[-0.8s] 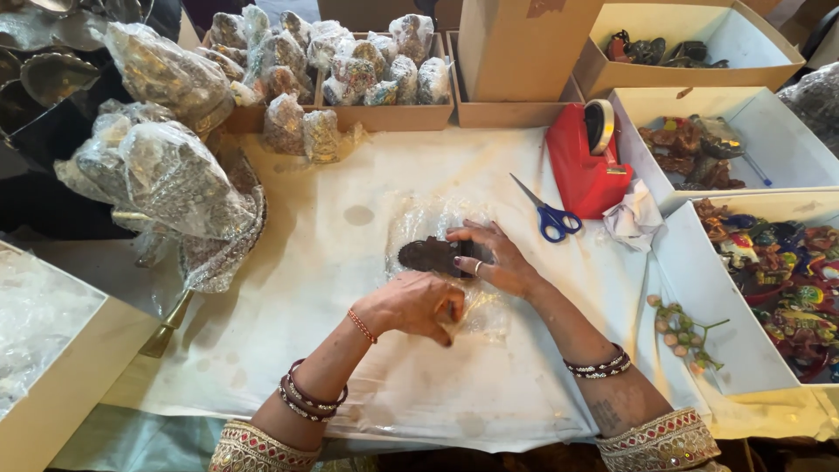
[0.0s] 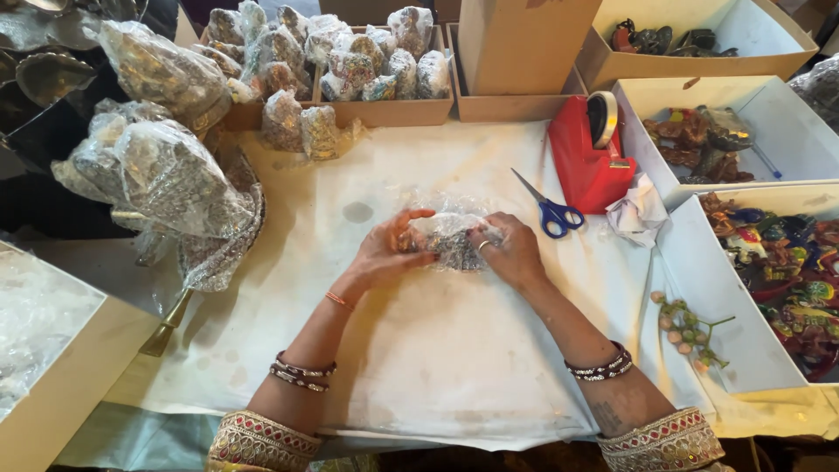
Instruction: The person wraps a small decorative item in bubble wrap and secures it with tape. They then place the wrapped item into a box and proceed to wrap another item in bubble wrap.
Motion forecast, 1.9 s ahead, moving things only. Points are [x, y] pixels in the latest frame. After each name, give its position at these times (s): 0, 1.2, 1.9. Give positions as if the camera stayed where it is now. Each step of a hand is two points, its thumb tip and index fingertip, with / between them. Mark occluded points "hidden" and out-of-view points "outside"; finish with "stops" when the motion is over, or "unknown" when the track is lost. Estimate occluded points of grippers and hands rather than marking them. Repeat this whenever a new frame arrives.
small dark figurine: [452, 248] [450, 250] [450, 271]
clear bubble wrap sheet: [450, 233] [444, 233] [450, 254]
left hand: [433, 254]/[429, 220] [448, 266]/[456, 239] [446, 266]/[456, 224]
right hand: [470, 235]/[479, 227] [490, 223]/[495, 215] [479, 229]/[483, 224]

